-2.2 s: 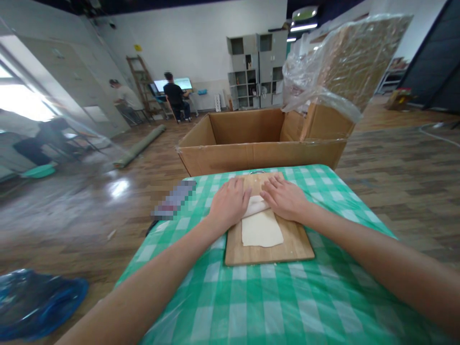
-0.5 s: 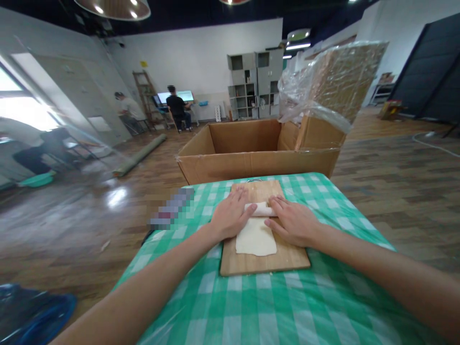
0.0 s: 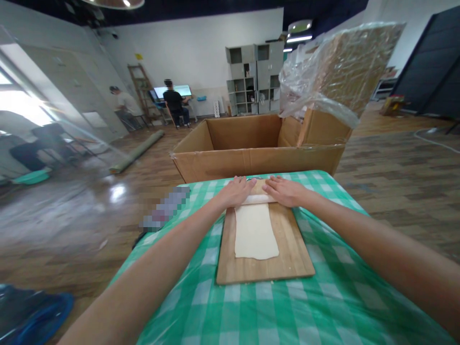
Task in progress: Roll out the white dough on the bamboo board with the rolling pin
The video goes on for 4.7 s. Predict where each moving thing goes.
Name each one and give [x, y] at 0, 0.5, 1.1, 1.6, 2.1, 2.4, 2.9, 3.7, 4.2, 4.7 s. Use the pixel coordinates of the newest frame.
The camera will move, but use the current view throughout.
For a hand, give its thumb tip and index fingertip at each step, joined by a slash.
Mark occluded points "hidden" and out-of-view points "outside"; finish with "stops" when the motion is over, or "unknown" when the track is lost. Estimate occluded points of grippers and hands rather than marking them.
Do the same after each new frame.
wooden rolling pin: [260, 198] [268, 218] [261, 200] [258, 194] [266, 211] [269, 223] [264, 225] [272, 262] [279, 269] [283, 273]
left hand: [254, 192]/[252, 183] [260, 225]/[251, 205] [256, 193]/[248, 180] [250, 183]/[252, 177] [261, 218]/[250, 199] [269, 255]/[254, 218] [253, 235]/[246, 210] [241, 295]/[248, 261] [231, 282]/[246, 275] [232, 285]/[247, 278]
right hand: [264, 191]/[265, 188] [270, 233]/[272, 204] [263, 195]/[265, 189] [263, 186]/[259, 180] [269, 213]/[270, 193] [279, 242]/[275, 212] [271, 221]/[270, 203] [291, 305]/[280, 254] [305, 303]/[283, 269] [318, 311]/[290, 286]

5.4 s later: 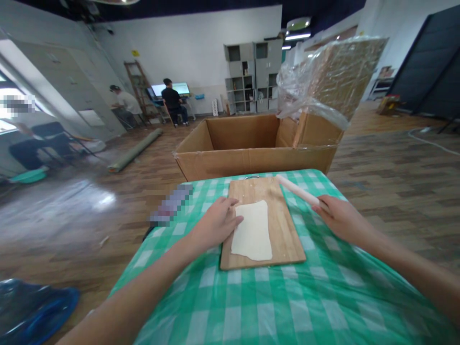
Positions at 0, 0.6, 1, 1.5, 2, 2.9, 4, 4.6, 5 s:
wooden rolling pin: [305, 196] [300, 211] [308, 230] stops
white dough sheet: [252, 229] [255, 230] [256, 215] [254, 214] [253, 213] [253, 216] stops
left hand: [242, 217]/[241, 206] [254, 206]/[250, 208] [253, 190]/[251, 194] [249, 189]/[248, 191] [252, 191]/[252, 192] stops
right hand: [315, 208]/[317, 211] [292, 200]/[299, 201] [256, 188]/[254, 190] [257, 186]/[259, 189] [260, 183]/[259, 193] [255, 191]/[254, 192] [254, 192]/[254, 194] stops

